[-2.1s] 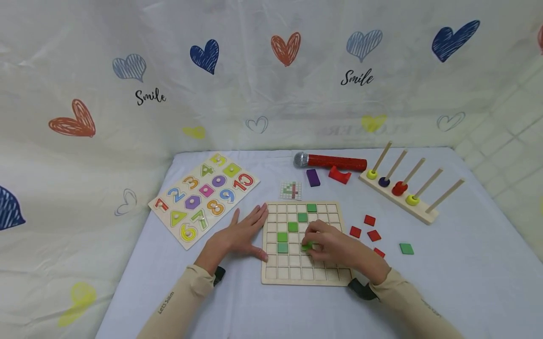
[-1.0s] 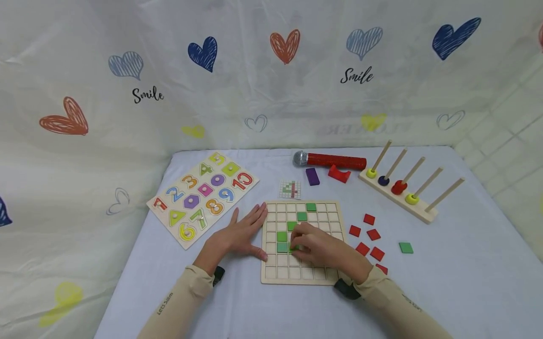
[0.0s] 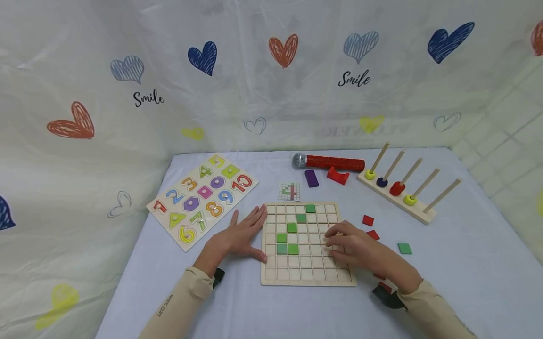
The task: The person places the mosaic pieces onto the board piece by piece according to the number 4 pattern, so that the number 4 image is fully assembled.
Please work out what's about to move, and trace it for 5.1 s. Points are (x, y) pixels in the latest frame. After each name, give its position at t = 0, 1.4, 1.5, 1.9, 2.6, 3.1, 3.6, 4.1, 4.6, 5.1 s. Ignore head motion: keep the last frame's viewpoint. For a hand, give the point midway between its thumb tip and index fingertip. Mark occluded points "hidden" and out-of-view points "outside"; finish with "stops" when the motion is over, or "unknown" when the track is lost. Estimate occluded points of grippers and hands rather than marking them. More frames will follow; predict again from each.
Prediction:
teal green square tile: (405, 249) (407, 251) (406, 251) (404, 252) (375, 244) (348, 242) (321, 247) (309, 250) (304, 250) (304, 249)
right hand: (336, 254) (407, 261) (409, 261) (408, 261) (380, 251) (355, 249) (329, 253) (315, 256) stops

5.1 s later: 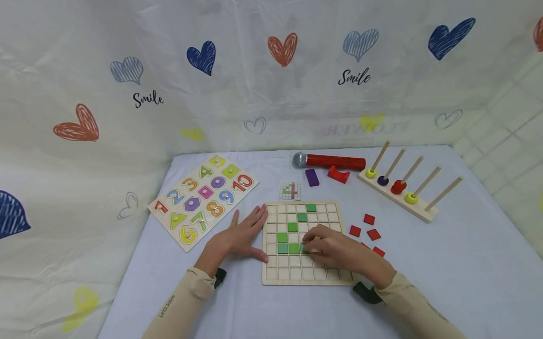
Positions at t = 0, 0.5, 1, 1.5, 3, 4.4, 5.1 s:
red square tile: (355, 231) (354, 230) (354, 230) (354, 230) (332, 221) (311, 216) (312, 217)
right hand: (315, 256) (333, 250) (354, 242) (363, 239) (340, 228) (319, 222) (330, 220)

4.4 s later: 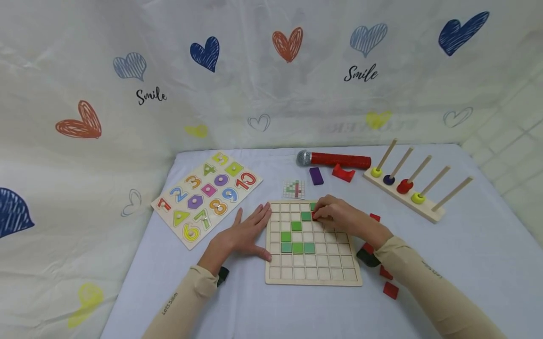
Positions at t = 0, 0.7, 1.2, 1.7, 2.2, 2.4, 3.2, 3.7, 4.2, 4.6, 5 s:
red square tile: (375, 218) (375, 218) (375, 218) (375, 218) (378, 221) (377, 220) (368, 221) (355, 221) (337, 222) (322, 229) (317, 227)
right hand: (324, 222) (334, 220) (349, 222) (371, 229) (386, 228) (384, 227) (372, 228) (359, 226) (341, 229) (329, 234) (326, 233)

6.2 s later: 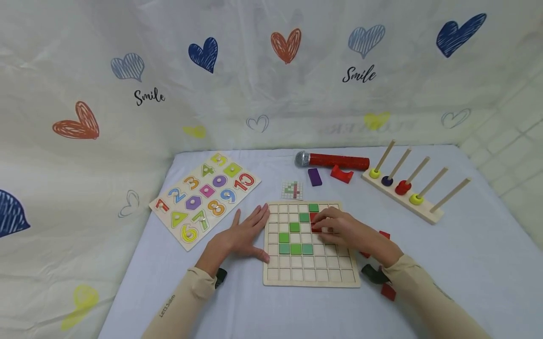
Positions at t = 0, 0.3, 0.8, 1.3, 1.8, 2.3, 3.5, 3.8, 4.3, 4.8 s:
red square tile: (365, 254) (365, 254) (365, 254) (366, 250) (367, 256) (362, 252) (318, 240) stops
right hand: (325, 235) (334, 237) (352, 241) (364, 255) (371, 263) (367, 259) (329, 247) (327, 246) (328, 245) (332, 245)

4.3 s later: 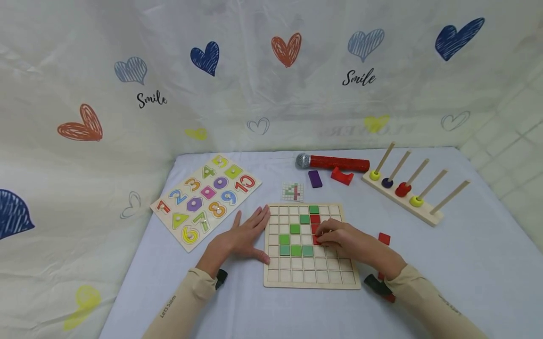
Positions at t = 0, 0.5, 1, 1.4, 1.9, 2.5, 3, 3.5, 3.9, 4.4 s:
red square tile: (384, 239) (384, 239) (384, 240) (384, 240) (384, 240) (384, 240) (371, 241) (351, 238) (332, 241) (322, 251)
right hand: (327, 246) (332, 247) (352, 245) (367, 244) (383, 250) (386, 249) (376, 249) (357, 246) (339, 248) (328, 257)

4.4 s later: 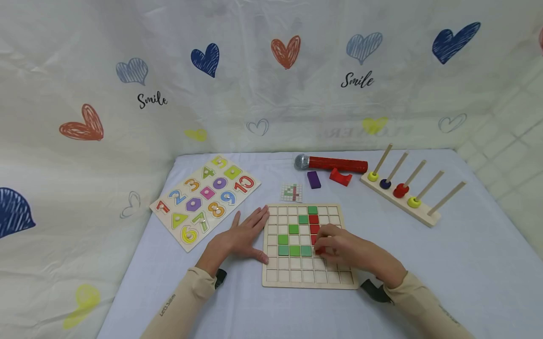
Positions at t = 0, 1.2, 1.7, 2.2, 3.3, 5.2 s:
red square tile: (379, 259) (379, 259) (379, 259) (379, 259) (371, 258) (319, 264)
right hand: (327, 257) (325, 260) (343, 260) (366, 265) (375, 268) (326, 271)

